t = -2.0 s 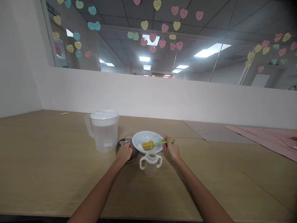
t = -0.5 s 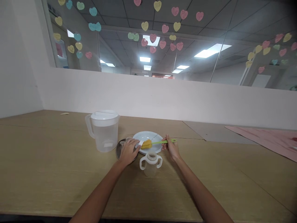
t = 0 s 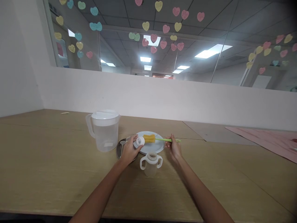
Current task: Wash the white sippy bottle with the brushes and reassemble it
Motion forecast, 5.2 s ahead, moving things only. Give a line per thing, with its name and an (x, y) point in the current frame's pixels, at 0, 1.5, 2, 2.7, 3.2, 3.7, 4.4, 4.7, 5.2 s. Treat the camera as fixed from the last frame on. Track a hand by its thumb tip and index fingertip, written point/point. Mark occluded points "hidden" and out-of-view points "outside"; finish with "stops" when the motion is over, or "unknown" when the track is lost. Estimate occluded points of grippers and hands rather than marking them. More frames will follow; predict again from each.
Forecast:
yellow sponge brush with green handle: (161, 139) (153, 141) (166, 133) (161, 137) (162, 136) (163, 136) (173, 133) (168, 136) (174, 134)
sippy bottle with white handles: (151, 164) (151, 164) (151, 164) (151, 164) (152, 162) (154, 163) (144, 140) (140, 137) (143, 136)
white collar with clear spout: (140, 141) (132, 142) (132, 138) (130, 149) stops
left hand: (141, 145)/(138, 137) (137, 146)/(135, 135) (132, 143)/(132, 135) (130, 150)/(131, 142) (157, 162)/(158, 152) (160, 165)/(156, 153) (154, 144)/(148, 132) (150, 141)/(150, 131) (147, 136)/(150, 130)
right hand: (173, 133)/(167, 138) (165, 137)/(161, 139) (176, 133)/(173, 135) (171, 134)/(168, 137) (172, 133)/(169, 136) (172, 133)/(169, 136) (183, 131)/(179, 137) (180, 131)/(176, 135) (186, 132)/(180, 136)

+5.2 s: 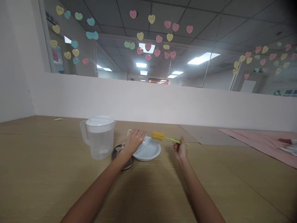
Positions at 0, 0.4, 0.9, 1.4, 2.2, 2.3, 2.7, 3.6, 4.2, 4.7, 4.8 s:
yellow sponge brush with green handle: (169, 139) (166, 143) (162, 146) (164, 157) (163, 156) stops
sippy bottle with white handles: (139, 141) (147, 160) (150, 169) (148, 169) stops
thin wire straw brush: (144, 147) (144, 147) (144, 147) (144, 147) (141, 145) (143, 142) (149, 118) (131, 135) hidden hidden hidden
clear weighted straw: (118, 151) (118, 151) (118, 151) (118, 148) (117, 145) (118, 144) (131, 144) (132, 148) (127, 147) (127, 147) (130, 149)
left hand: (142, 141)/(145, 135) (149, 161)/(145, 148) (155, 173)/(151, 153) (121, 147)/(122, 147) (117, 149)/(119, 148) (118, 146)/(119, 144) (136, 143)/(136, 140) (135, 148)/(138, 146) (135, 146)/(138, 144) (136, 146)/(138, 147) (137, 146)/(139, 149)

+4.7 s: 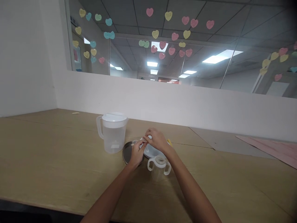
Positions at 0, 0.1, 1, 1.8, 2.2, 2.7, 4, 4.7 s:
thin wire straw brush: hidden hidden (198, 117) (160, 139) (160, 145) hidden (156, 146) hidden
clear weighted straw: (142, 143) (144, 145) (148, 144) (148, 149) (148, 152) (148, 146) (155, 138) (157, 140)
left hand: (147, 143)/(149, 144) (148, 144)/(150, 147) (149, 144)/(151, 147) (151, 149)/(153, 151) (153, 151)/(154, 152) (150, 148)/(151, 151) (162, 165)/(162, 154) (163, 165)/(158, 151)
right hand: (145, 136)/(146, 139) (145, 133)/(146, 138) (237, 117)/(220, 118) (165, 137)/(168, 139) (165, 137)/(170, 138) (151, 151)/(148, 147) (153, 136)/(153, 138) (154, 139)/(154, 140)

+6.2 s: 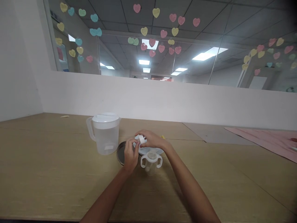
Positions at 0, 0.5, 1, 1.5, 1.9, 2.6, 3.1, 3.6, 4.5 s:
white collar with clear spout: (142, 139) (145, 140) (146, 136) (146, 137) (156, 135) (157, 140) (156, 144) (154, 150) (154, 153)
left hand: (138, 144)/(138, 143) (141, 143)/(139, 144) (140, 141)/(136, 143) (141, 141)/(137, 139) (154, 156)/(157, 155) (152, 154)/(150, 147) (152, 156)/(152, 147) (157, 158)/(150, 144) (160, 164)/(156, 148)
right hand: (140, 147)/(134, 137) (146, 148)/(140, 138) (145, 145)/(141, 136) (147, 145)/(144, 140) (155, 140)/(155, 136) (156, 145)/(153, 142) (155, 148)/(152, 144) (158, 151)/(153, 148) (149, 148)/(152, 147)

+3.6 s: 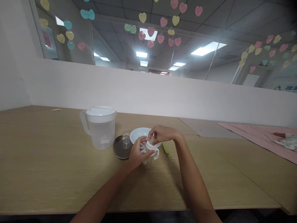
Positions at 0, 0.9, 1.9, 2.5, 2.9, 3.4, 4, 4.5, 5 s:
clear dome cap: (126, 139) (126, 139) (126, 139) (126, 139) (126, 139) (124, 138) (129, 130) (144, 131) (151, 140)
left hand: (154, 151)/(147, 138) (157, 157)/(152, 142) (157, 157)/(153, 141) (157, 156)/(153, 143) (157, 158)/(153, 143) (127, 138)/(126, 133) (129, 137)/(120, 128) (142, 146)/(134, 133) (154, 156)/(146, 135)
right hand: (154, 145)/(149, 142) (146, 142)/(149, 141) (150, 144)/(145, 141) (148, 144)/(146, 139) (148, 145)/(147, 141) (146, 145)/(149, 142) (139, 137)/(133, 122) (149, 140)/(140, 128) (154, 149)/(146, 140)

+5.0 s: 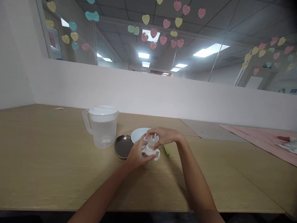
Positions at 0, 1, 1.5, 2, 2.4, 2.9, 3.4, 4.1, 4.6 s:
left hand: (155, 156)/(148, 135) (155, 156)/(150, 145) (155, 157)/(151, 144) (155, 159)/(151, 139) (156, 158)/(151, 143) (156, 159)/(150, 140) (155, 158)/(150, 142) (156, 158)/(151, 143) (156, 159)/(151, 146)
right hand: (155, 149)/(147, 140) (148, 151)/(148, 142) (146, 146)/(150, 147) (144, 146)/(149, 141) (146, 140)/(149, 141) (148, 150)/(148, 141) (145, 145)/(150, 143) (145, 149)/(148, 142) (148, 146)/(148, 141)

